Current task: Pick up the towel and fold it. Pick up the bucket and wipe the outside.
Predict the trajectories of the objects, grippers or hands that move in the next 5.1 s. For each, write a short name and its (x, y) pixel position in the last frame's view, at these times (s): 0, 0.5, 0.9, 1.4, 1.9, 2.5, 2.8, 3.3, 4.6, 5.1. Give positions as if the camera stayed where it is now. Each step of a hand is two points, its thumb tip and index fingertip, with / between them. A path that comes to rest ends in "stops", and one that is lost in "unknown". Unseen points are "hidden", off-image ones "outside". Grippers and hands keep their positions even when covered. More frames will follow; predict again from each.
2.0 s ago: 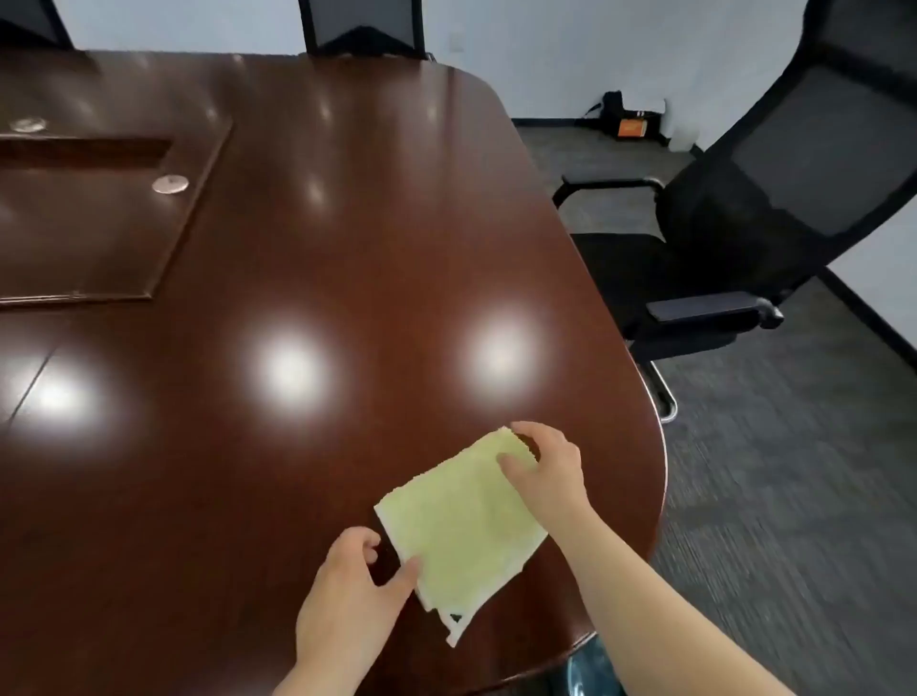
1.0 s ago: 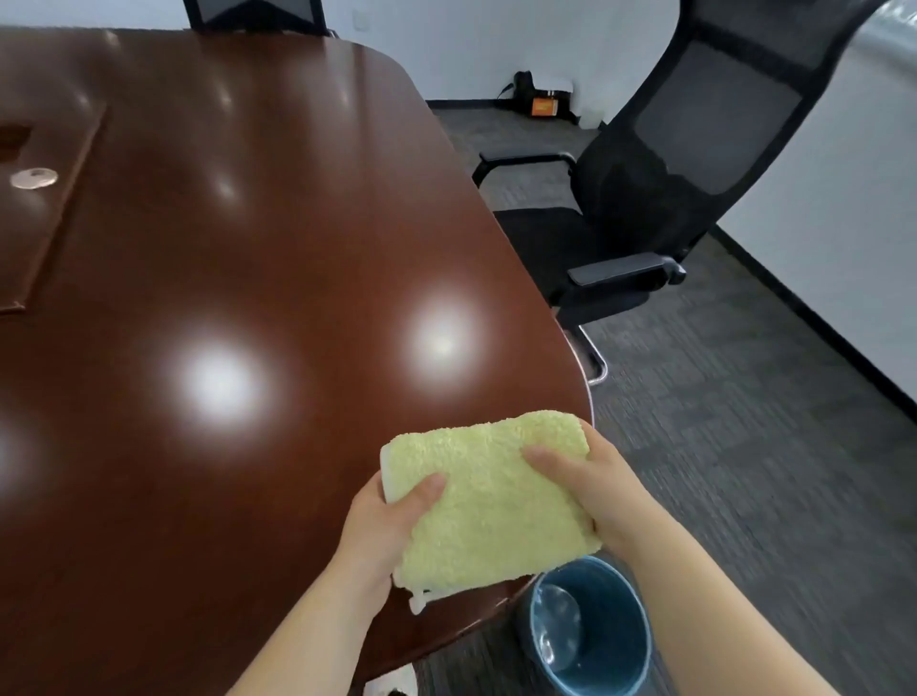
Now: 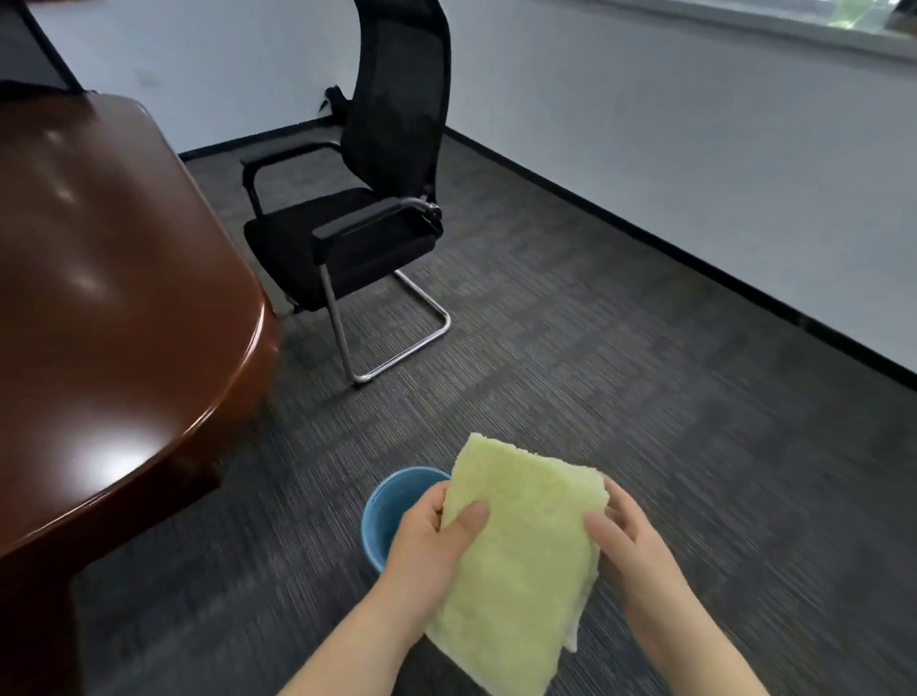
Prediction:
yellow-green towel: (519, 557) (491, 548) (504, 539) (504, 539) (488, 532) (473, 536) (473, 543) (460, 541) (446, 556) (457, 553)
blue plastic bucket: (404, 519) (404, 519) (404, 519) (413, 529) (402, 516) (437, 522) stops
left hand: (487, 507)/(490, 499) (476, 514)/(478, 510) (463, 518)/(465, 519) (467, 554)/(465, 531) (419, 506)/(426, 504) (429, 516)/(432, 513) (429, 520)/(433, 513) (433, 516)/(438, 517) (426, 516)/(432, 519) (416, 513)/(423, 518)
right hand: (558, 508)/(569, 465) (492, 538)/(503, 521) (499, 527)/(508, 526) (500, 526)/(508, 526) (485, 519)/(491, 520) (457, 533)/(464, 516) (459, 538)/(462, 528) (443, 534)/(454, 516) (435, 540)/(434, 515) (449, 540)/(447, 513)

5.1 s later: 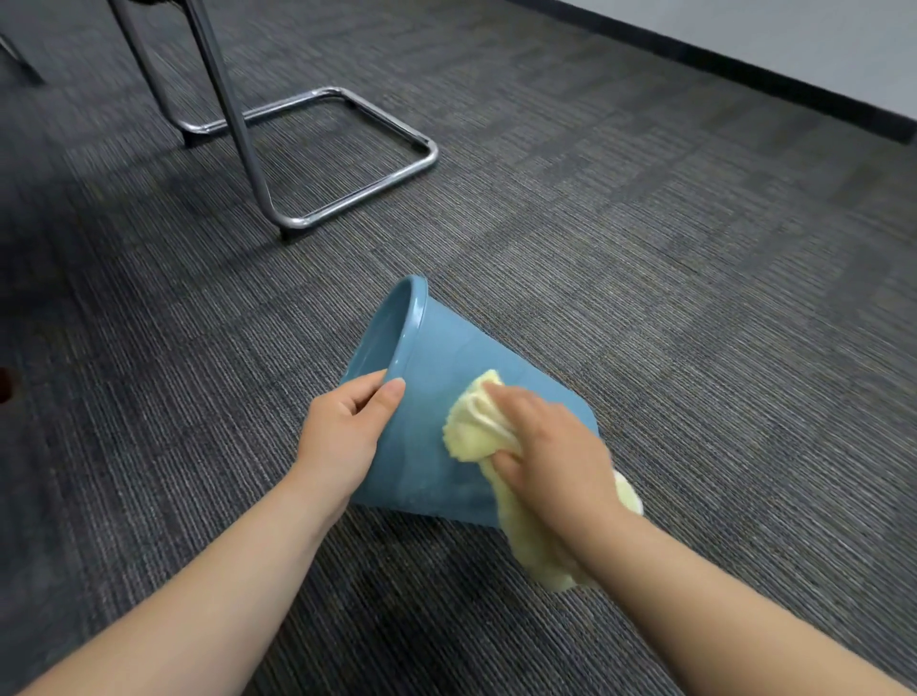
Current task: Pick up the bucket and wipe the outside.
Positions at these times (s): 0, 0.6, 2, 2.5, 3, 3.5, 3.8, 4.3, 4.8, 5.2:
yellow-green towel: (516, 476) (574, 493) (605, 498) (587, 488) (587, 469) (514, 402) (491, 413) (492, 422) (533, 431) (512, 458)
blue plastic bucket: (456, 413) (465, 414) (457, 415) (461, 403) (440, 414) (450, 415) (443, 420) (438, 421) (435, 417) (415, 420)
left hand: (399, 374)/(419, 379) (401, 360)/(419, 365) (387, 365)/(406, 363) (429, 415)/(425, 344) (370, 400)/(378, 364) (403, 364)/(390, 321) (402, 366)/(399, 327) (390, 372)/(391, 336) (380, 370)/(374, 329) (355, 364)/(348, 325)
right hand: (489, 445)/(480, 379) (549, 447)/(545, 394) (586, 442)/(588, 405) (573, 433)/(573, 404) (567, 413)/(594, 380) (495, 347)/(491, 311) (461, 362)/(446, 316) (466, 377)/(459, 336) (512, 379)/(509, 352) (492, 422)/(485, 381)

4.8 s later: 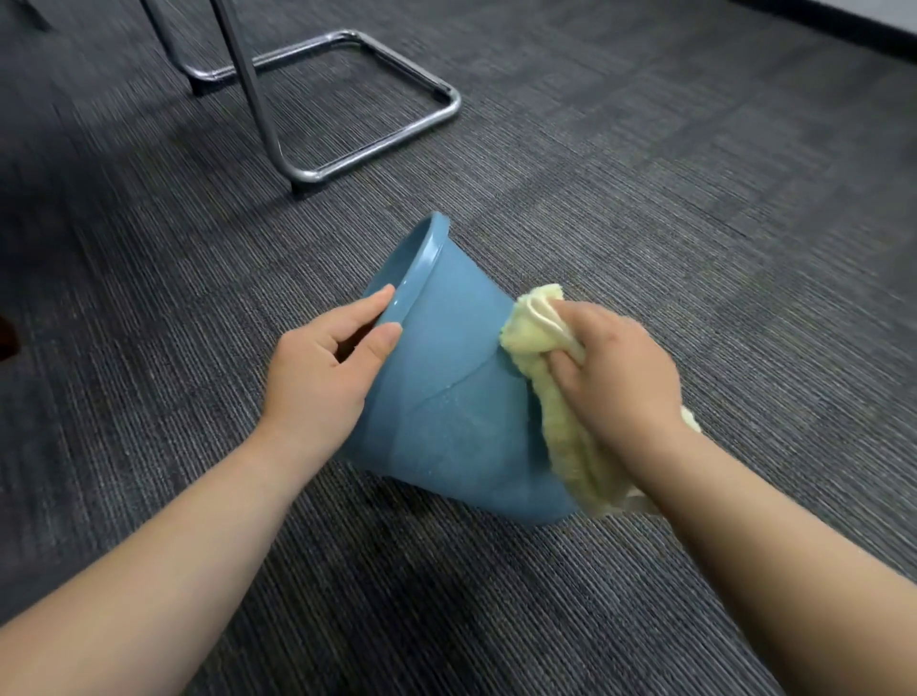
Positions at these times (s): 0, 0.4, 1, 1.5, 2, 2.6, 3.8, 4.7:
yellow-green towel: (570, 399) (546, 429) (594, 444) (595, 458) (604, 438) (594, 470) (549, 369) (594, 400)
blue plastic bucket: (458, 379) (434, 382) (430, 384) (429, 382) (454, 380) (426, 380) (464, 354) (466, 360)
left hand: (395, 323)/(389, 272) (367, 315)/(359, 269) (345, 314)/(334, 271) (342, 310)/(340, 276) (384, 324)/(385, 281) (332, 301)/(320, 263) (408, 374)/(423, 355) (415, 383)/(429, 384)
right hand: (548, 339)/(545, 308) (523, 387)/(516, 341) (561, 404)/(556, 360) (582, 397)/(574, 366) (593, 373)/(584, 350) (569, 437)/(562, 392) (520, 308)/(534, 257) (570, 344)/(578, 307)

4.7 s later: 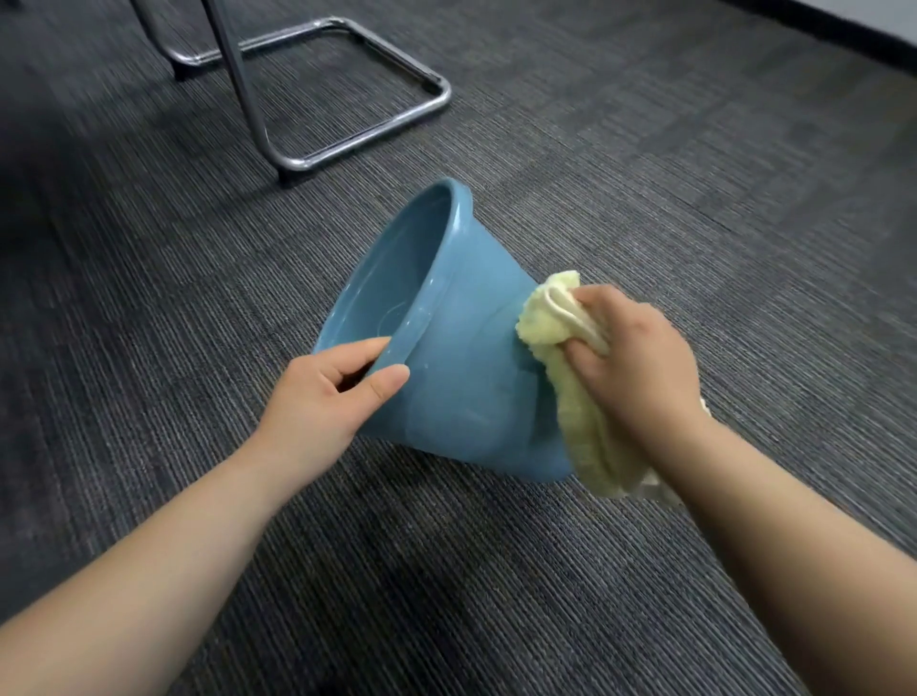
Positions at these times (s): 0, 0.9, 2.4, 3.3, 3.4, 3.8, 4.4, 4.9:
yellow-green towel: (585, 385) (547, 433) (608, 446) (533, 369) (513, 360) (523, 351) (538, 396) (535, 410)
blue plastic bucket: (458, 342) (457, 339) (425, 380) (439, 361) (446, 357) (455, 354) (436, 357) (426, 354)
left hand: (406, 366)/(421, 365) (371, 339)/(387, 326) (321, 314)/(333, 312) (387, 371)/(388, 280) (388, 363)/(384, 282) (411, 366)/(419, 300) (384, 347)/(388, 280) (378, 341)/(380, 288)
right hand: (562, 329)/(570, 292) (527, 407)/(525, 367) (584, 398)/(585, 367) (507, 311)/(504, 263) (484, 308)/(478, 255) (504, 291)/(495, 240) (504, 370)/(493, 323) (511, 354)/(506, 316)

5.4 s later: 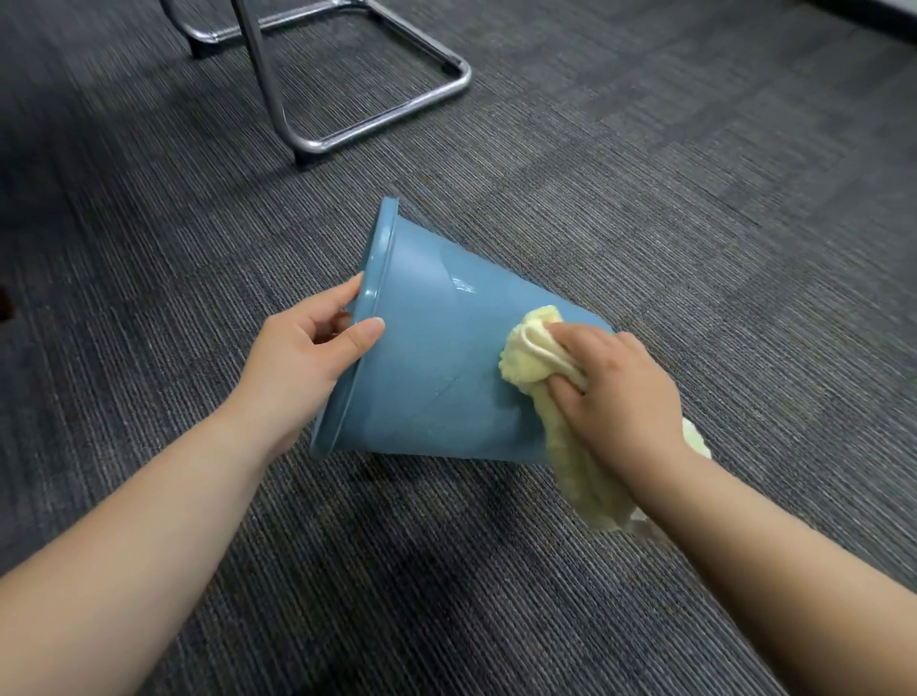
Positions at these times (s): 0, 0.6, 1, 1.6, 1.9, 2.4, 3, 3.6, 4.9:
yellow-green towel: (573, 416) (555, 435) (610, 445) (595, 465) (596, 462) (598, 460) (602, 441) (473, 402) (513, 445)
blue plastic bucket: (451, 350) (451, 348) (453, 355) (452, 350) (454, 356) (440, 364) (435, 376) (445, 359) (461, 343)
left hand: (382, 315)/(382, 258) (362, 310)/(358, 256) (359, 312)/(348, 257) (349, 312)/(342, 257) (342, 394)/(348, 264) (348, 348)/(348, 282) (363, 336)/(372, 287) (378, 346)/(397, 263) (390, 317)/(394, 247)
right hand: (546, 367)/(543, 330) (528, 397)/(525, 359) (593, 399)/(593, 363) (574, 416)/(571, 379) (580, 412)/(574, 374) (586, 410)/(576, 372) (588, 382)/(580, 345) (433, 362)/(411, 308) (480, 387)/(471, 342)

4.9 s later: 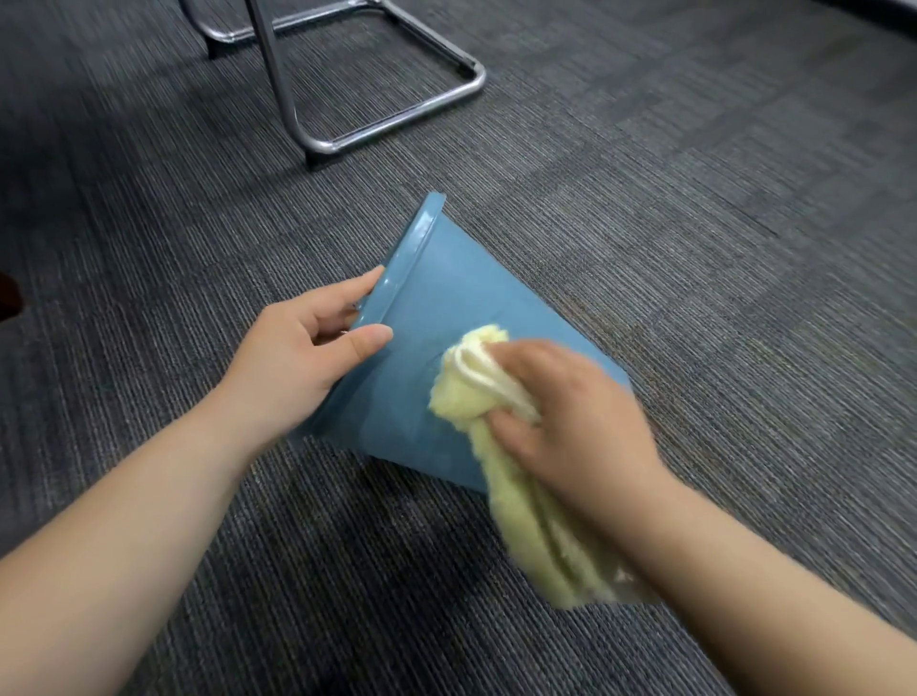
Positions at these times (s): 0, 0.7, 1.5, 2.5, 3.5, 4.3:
yellow-green towel: (513, 465) (532, 487) (623, 480) (616, 480) (640, 468) (540, 393)
blue plastic bucket: (461, 356) (466, 358) (445, 370) (438, 378) (447, 423) (485, 428)
left hand: (389, 328)/(395, 256) (377, 327)/(382, 270) (352, 327)/(347, 266) (327, 305)/(307, 298) (348, 360)/(369, 313) (424, 345)/(446, 285)
right hand: (480, 403)/(473, 355) (503, 467)/(483, 410) (609, 413)/(610, 371) (592, 432)/(604, 386) (622, 417)/(627, 371) (498, 346)/(493, 308)

